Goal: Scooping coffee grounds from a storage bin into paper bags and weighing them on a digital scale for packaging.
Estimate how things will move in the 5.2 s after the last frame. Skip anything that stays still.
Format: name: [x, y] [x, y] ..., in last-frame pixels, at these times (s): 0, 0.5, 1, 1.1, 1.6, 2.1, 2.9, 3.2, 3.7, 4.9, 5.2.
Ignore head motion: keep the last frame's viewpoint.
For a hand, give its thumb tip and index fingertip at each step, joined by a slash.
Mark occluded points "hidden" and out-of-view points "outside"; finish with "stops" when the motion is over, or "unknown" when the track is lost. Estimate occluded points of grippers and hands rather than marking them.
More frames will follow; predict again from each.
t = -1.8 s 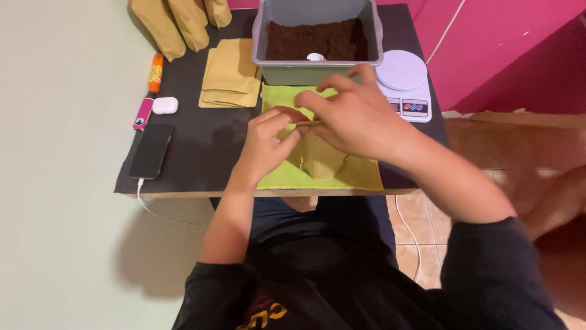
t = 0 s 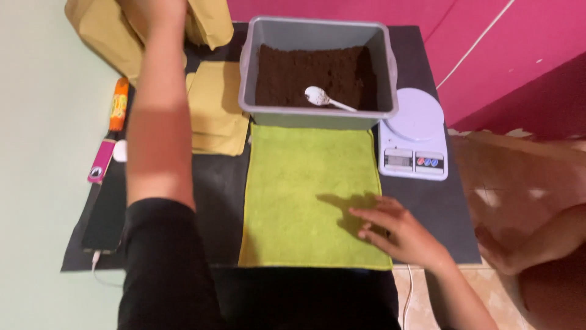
empty kraft paper pouch: [220, 101] [220, 101] [220, 101] [220, 101] [214, 99] [189, 114] [380, 177] [377, 155] [359, 197] [335, 264] [335, 269]
right hand: [360, 234]/[349, 210] [366, 244]/[366, 214] [362, 234]/[360, 205] [363, 235]/[361, 206] [366, 231]/[366, 208] [364, 233]/[365, 208] [408, 208]/[434, 187] [403, 189]/[397, 183] [382, 232]/[420, 235] [371, 316]/[360, 273] [358, 318]/[355, 286]

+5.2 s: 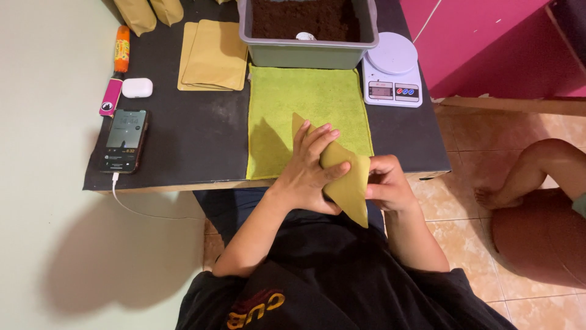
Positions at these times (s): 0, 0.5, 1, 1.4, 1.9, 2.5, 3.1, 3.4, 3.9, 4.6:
empty kraft paper pouch: [337, 170] [331, 158] [317, 116] [300, 128] [291, 117] [298, 116] [299, 113] [296, 112] [272, 131] [272, 124]
left hand: [344, 203]/[356, 167] [343, 187]/[364, 155] [344, 166]/[333, 164] [323, 152]/[315, 165] [324, 149]/[312, 156] [313, 146]/[305, 151] [323, 145]/[323, 153] [335, 158]/[337, 155] [311, 182]/[309, 129] [292, 174]/[291, 114]
right hand: [360, 196]/[356, 175] [371, 166]/[385, 160] [337, 166]/[352, 174] [341, 149]/[344, 162] [327, 151]/[335, 155] [326, 150]/[331, 151] [341, 137]/[338, 144] [326, 146]/[327, 135] [309, 175]/[320, 150] [309, 186]/[305, 178]

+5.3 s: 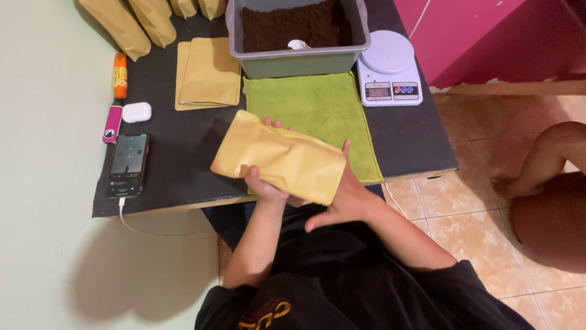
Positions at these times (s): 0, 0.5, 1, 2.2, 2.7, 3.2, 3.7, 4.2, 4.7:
empty kraft paper pouch: [279, 159] [277, 155] [291, 148] [302, 122] [238, 141] [230, 150] [190, 61] [199, 65] [197, 74]
left hand: [255, 167]/[259, 125] [242, 150]/[246, 123] [242, 168]/[215, 122] [338, 140]/[325, 116] [230, 173]/[167, 153] [189, 192]/[155, 166] [219, 125]/[119, 68] [217, 93]/[164, 80] [281, 70]/[281, 73]
right hand: [307, 231]/[296, 169] [314, 227]/[305, 176] [328, 202]/[321, 172] [344, 144]/[352, 142] [345, 148]/[353, 157] [297, 133]/[288, 120] [232, 27]/[233, 32] outside [320, 52]/[333, 49]

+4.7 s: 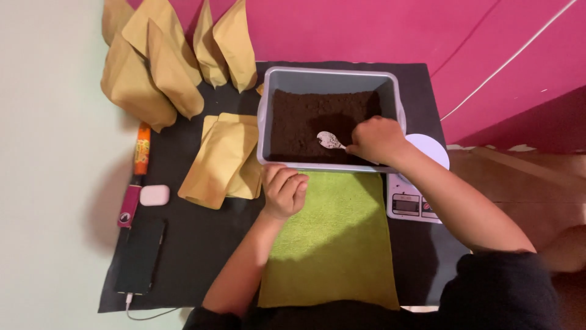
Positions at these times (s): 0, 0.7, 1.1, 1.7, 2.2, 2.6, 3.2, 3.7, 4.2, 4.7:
metal spoon: [334, 142] [323, 107] [292, 100] [291, 155] [315, 97] [353, 91] [342, 129] [339, 127] [318, 130] [292, 148]
left hand: [307, 186]/[306, 181] [301, 172]/[295, 160] [301, 171]/[296, 159] [303, 174]/[298, 162] [301, 172]/[296, 162] [311, 172]/[295, 160] [308, 171]/[294, 160] stops
right hand: [349, 150]/[363, 147] [343, 103]/[344, 102] [307, 91]/[313, 94] [304, 134]/[315, 141] [330, 90]/[334, 96] [369, 88]/[370, 93] [361, 120]/[362, 119] [354, 124]/[359, 125] [334, 127]/[339, 131] [305, 133]/[307, 139]

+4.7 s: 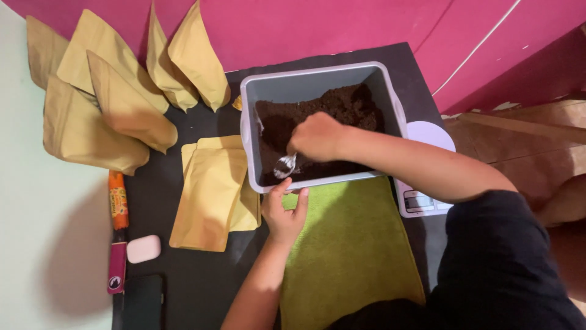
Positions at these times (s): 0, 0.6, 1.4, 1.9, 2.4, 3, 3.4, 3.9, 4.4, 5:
metal spoon: [287, 165] [298, 105] [354, 108] [378, 142] [347, 164] [305, 140] [290, 114] [289, 121] [375, 126] [352, 133]
right hand: [298, 146]/[300, 151] [311, 89]/[310, 94] [375, 96]/[378, 103] [377, 153]/[382, 150] [347, 156]/[357, 157] [319, 131]/[325, 130] [306, 107]/[314, 104] [303, 107]/[302, 105] [378, 101]/[386, 104] [362, 126]/[369, 121]

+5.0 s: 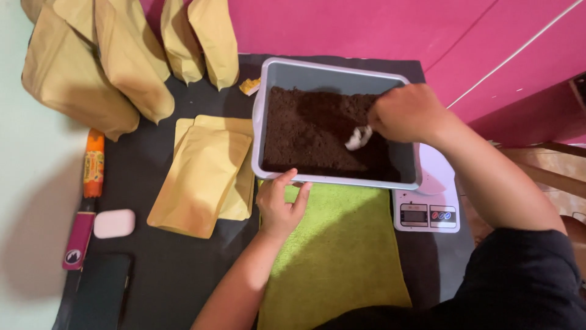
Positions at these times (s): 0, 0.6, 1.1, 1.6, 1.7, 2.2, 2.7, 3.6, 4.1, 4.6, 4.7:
metal spoon: [360, 137] [340, 123] [321, 113] [376, 122] [378, 119] [290, 101] [362, 148] [364, 104] [289, 122] [303, 102] [340, 97]
right hand: [372, 131]/[379, 128] [360, 115]/[363, 116] [334, 105]/[339, 105] [389, 113]/[390, 113] [390, 108]/[391, 108] [306, 93]/[307, 95] [372, 135]/[375, 135] [382, 92]/[382, 97] [305, 105]/[306, 110] [325, 95]/[326, 98] [353, 99]/[362, 99]

